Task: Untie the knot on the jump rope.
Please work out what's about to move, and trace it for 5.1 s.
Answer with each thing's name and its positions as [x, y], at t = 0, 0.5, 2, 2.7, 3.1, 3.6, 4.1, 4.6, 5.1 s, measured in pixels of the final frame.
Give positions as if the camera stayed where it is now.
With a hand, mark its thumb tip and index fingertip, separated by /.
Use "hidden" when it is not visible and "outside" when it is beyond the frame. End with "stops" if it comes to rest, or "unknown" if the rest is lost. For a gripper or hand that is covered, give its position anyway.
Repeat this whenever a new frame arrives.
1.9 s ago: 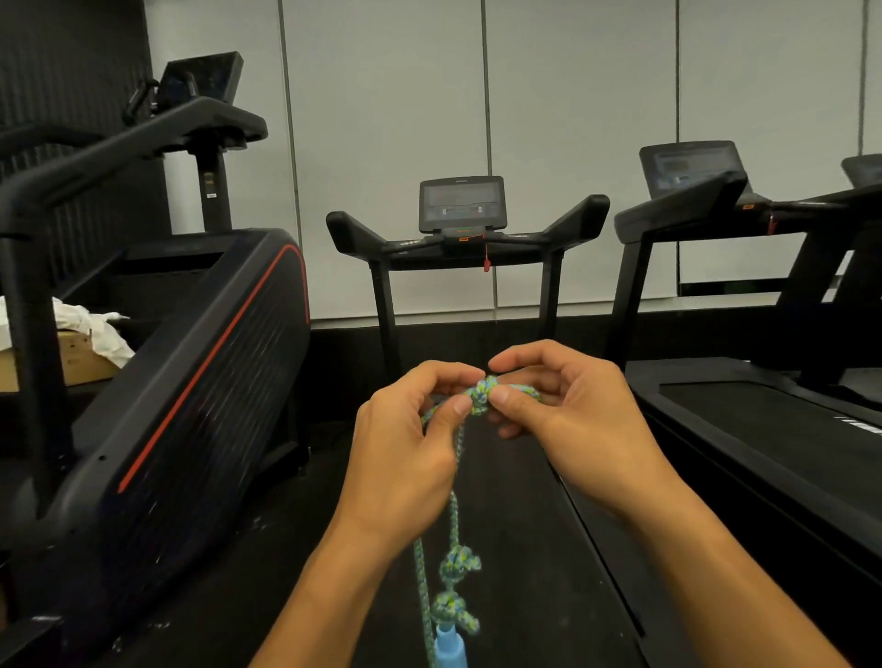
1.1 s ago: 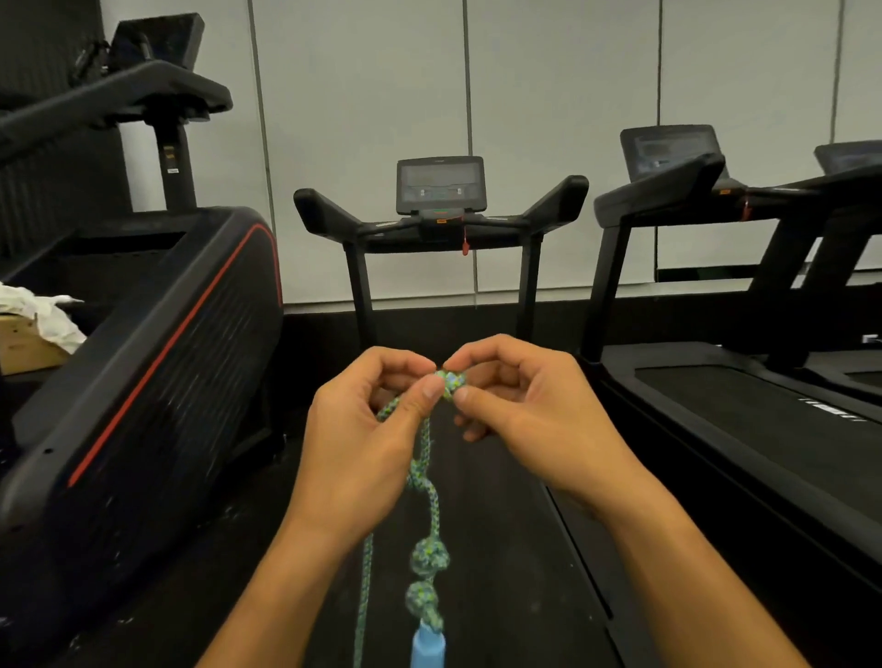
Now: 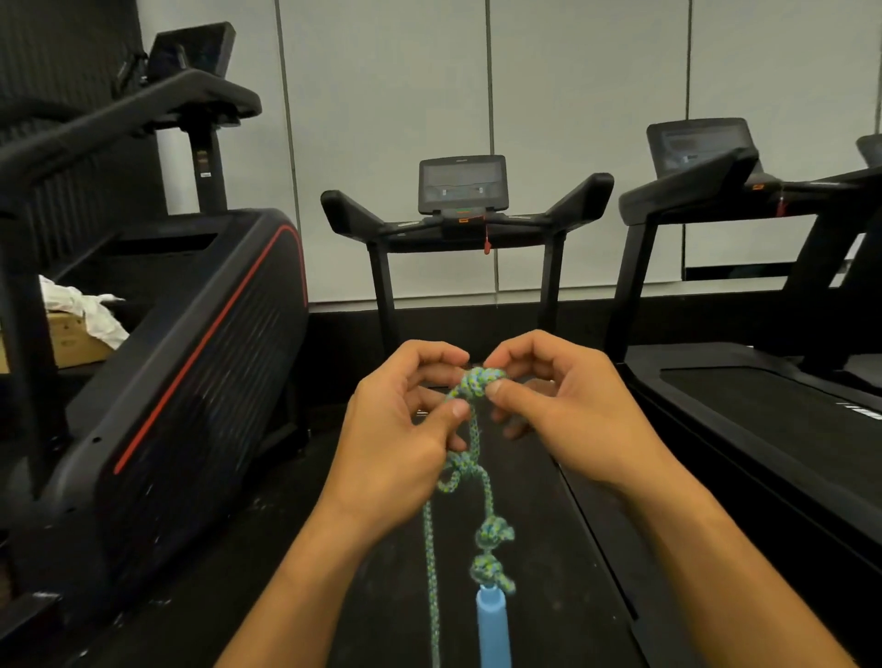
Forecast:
green braided jump rope with blue handle: [469, 468] [457, 487] [496, 479] [454, 476] [453, 488] [464, 500] [464, 495] [469, 485] [472, 484]
left hand: [461, 405]/[474, 365] [466, 382]/[466, 371] [448, 386]/[456, 380] [458, 384]/[463, 373] [461, 391]/[472, 382] [452, 410]/[453, 415] [457, 407]/[468, 405] [464, 400]/[479, 378] [444, 388]/[459, 370]
right hand: [488, 385]/[486, 371] [470, 381]/[456, 381] [491, 424]/[456, 377] [483, 390]/[464, 368] [472, 399]/[464, 386] [464, 423]/[459, 413] [470, 414]/[468, 404] [479, 407]/[475, 393] [479, 406]/[473, 390]

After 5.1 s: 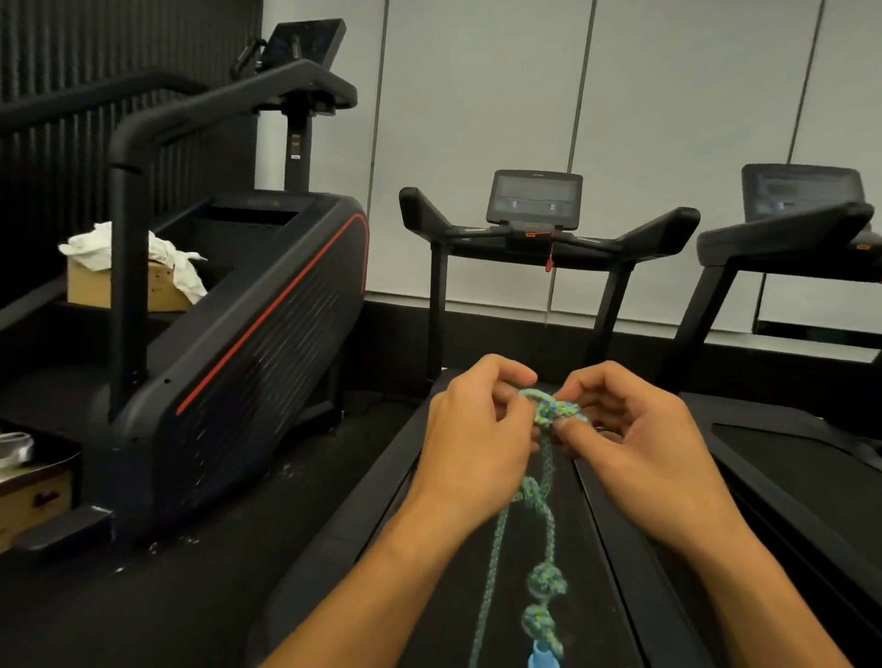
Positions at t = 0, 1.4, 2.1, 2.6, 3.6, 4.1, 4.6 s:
green braided jump rope with blue handle: [535, 494] [534, 473] [528, 490] [562, 500] [613, 471] [594, 553] [598, 530]
left hand: [519, 396]/[537, 382] [507, 387]/[527, 380] [508, 379]/[516, 399] [516, 390]/[513, 383] [395, 334]/[411, 341] [529, 399]/[533, 411] [524, 381]/[525, 391]
right hand: [552, 420]/[553, 404] [564, 408]/[569, 390] [554, 407]/[558, 389] [571, 417]/[556, 395] [561, 399]/[566, 435] [543, 414]/[537, 431] [551, 404]/[557, 405]

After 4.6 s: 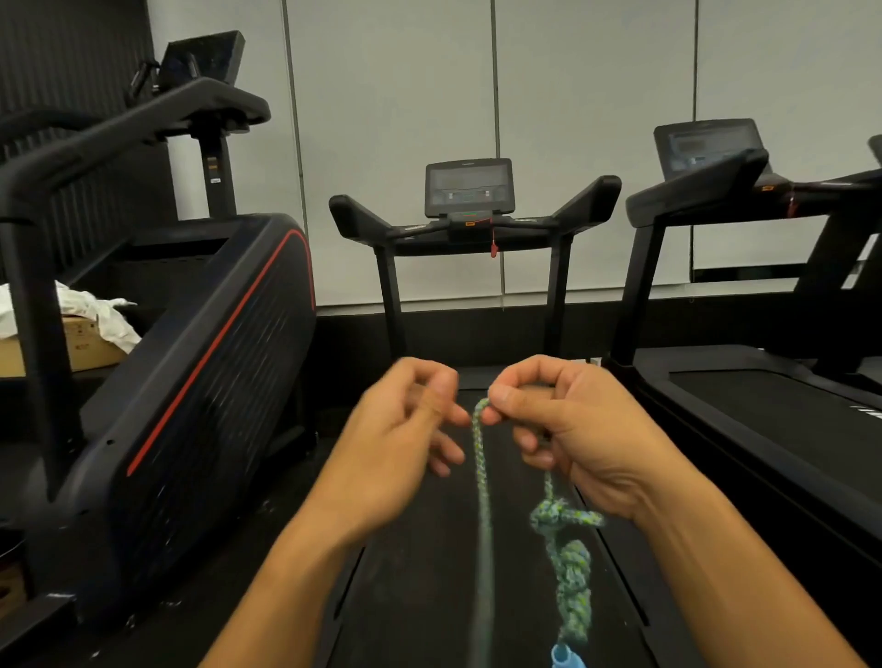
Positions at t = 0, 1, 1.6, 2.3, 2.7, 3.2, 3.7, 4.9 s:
green braided jump rope with blue handle: [550, 510] [518, 467] [511, 471] [480, 462] [485, 458] [493, 474] [477, 463] [488, 470]
left hand: [454, 378]/[461, 386] [432, 372]/[441, 360] [482, 408]/[494, 373] [475, 394]/[472, 373] [473, 407]/[476, 378] [475, 412]/[476, 403] [485, 412]/[479, 394] [474, 390]/[477, 379]
right hand: [487, 394]/[493, 394] [489, 418]/[479, 372] [490, 384]/[483, 369] [491, 412]/[477, 379] [495, 395]/[491, 364] [490, 408]/[480, 371] [499, 416]/[478, 373] [499, 407]/[483, 376]

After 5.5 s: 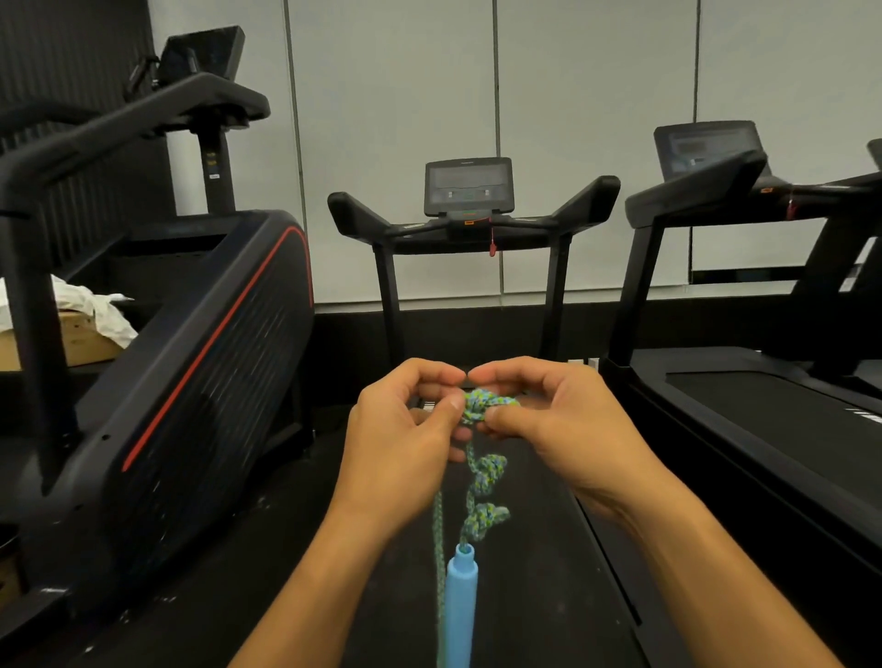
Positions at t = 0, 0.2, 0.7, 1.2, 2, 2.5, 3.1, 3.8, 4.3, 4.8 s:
green braided jump rope with blue handle: [484, 472] [479, 469] [483, 470] [480, 481] [488, 467] [482, 462] [480, 466] [484, 458] [456, 467] [498, 440]
left hand: [455, 399]/[468, 383] [453, 397]/[460, 376] [458, 406]/[475, 396] [458, 404]/[477, 404] [462, 393]/[484, 388] [443, 381]/[458, 387] [458, 393]/[473, 387] [419, 375]/[439, 384] [399, 368]/[437, 370] [440, 365]/[457, 400]
right hand: [486, 418]/[469, 382] [471, 416]/[467, 396] [473, 413]/[471, 402] [468, 422]/[473, 414] [482, 404]/[486, 401] [463, 403]/[477, 397] [470, 403]/[462, 386] [467, 398]/[456, 381] [479, 395]/[467, 377] [506, 380]/[501, 361]

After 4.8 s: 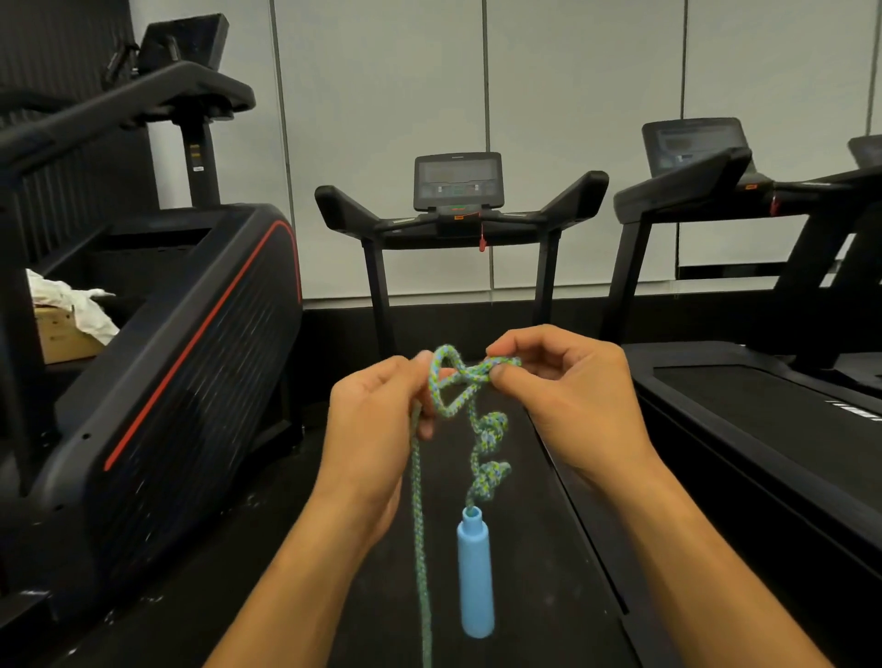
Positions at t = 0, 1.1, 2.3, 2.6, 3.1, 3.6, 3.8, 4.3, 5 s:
green braided jump rope with blue handle: [485, 434] [408, 465] [511, 458] [503, 472] [502, 435] [497, 447] [463, 432] stops
left hand: [427, 358]/[444, 393] [362, 329]/[370, 314] [343, 340]/[363, 345] [458, 375]/[458, 377] [342, 330]/[354, 371] [446, 380]/[444, 382] [426, 368]/[429, 375] [443, 388]/[453, 360] [465, 378]/[475, 356]
right hand: [494, 373]/[488, 354] [382, 416]/[364, 438] [473, 376]/[457, 387] [447, 392]/[437, 396] [494, 393]/[480, 369] [476, 427]/[455, 368] [466, 436]/[447, 368] [470, 378]/[464, 344] [487, 379]/[469, 352]

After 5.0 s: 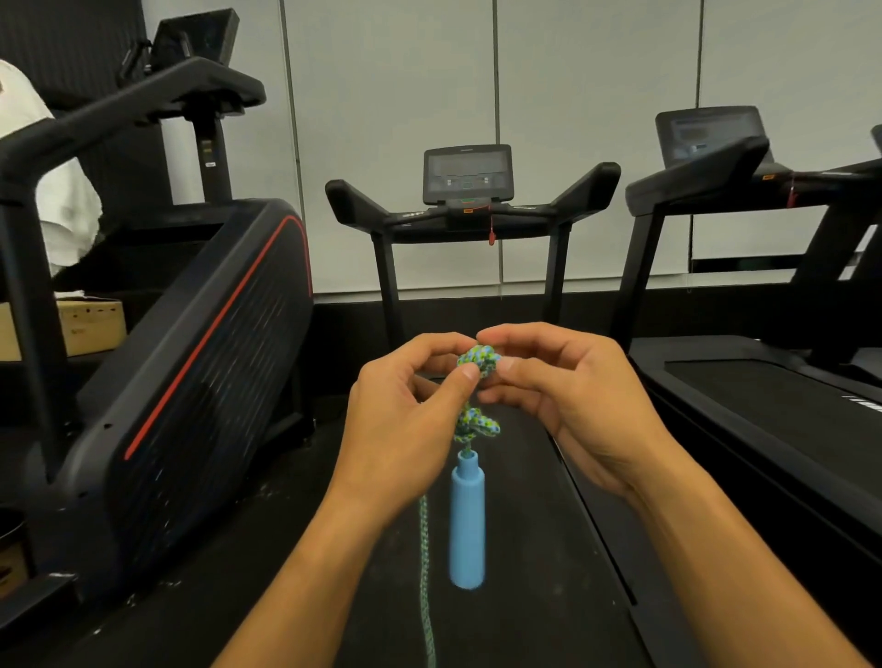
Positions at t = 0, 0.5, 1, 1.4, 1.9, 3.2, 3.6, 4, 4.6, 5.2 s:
green braided jump rope with blue handle: [473, 423] [479, 427] [489, 424] [478, 423] [481, 429] [467, 431] [471, 441] [507, 439] [537, 451] [511, 461]
left hand: [475, 368]/[486, 346] [476, 368]/[480, 356] [481, 373]/[480, 365] [480, 377]/[480, 363] [478, 376]/[475, 371] [465, 384]/[474, 382] [456, 369]/[456, 357] [425, 348]/[428, 337] [355, 330]/[382, 331] [441, 358]/[428, 367]
right hand: [498, 370]/[480, 343] [492, 376]/[479, 351] [491, 380]/[486, 358] [488, 382]/[482, 347] [488, 383]/[482, 361] [501, 380]/[474, 365] [485, 365]/[464, 371] [477, 383]/[468, 405] [500, 354]/[481, 374] [466, 388]/[458, 401]

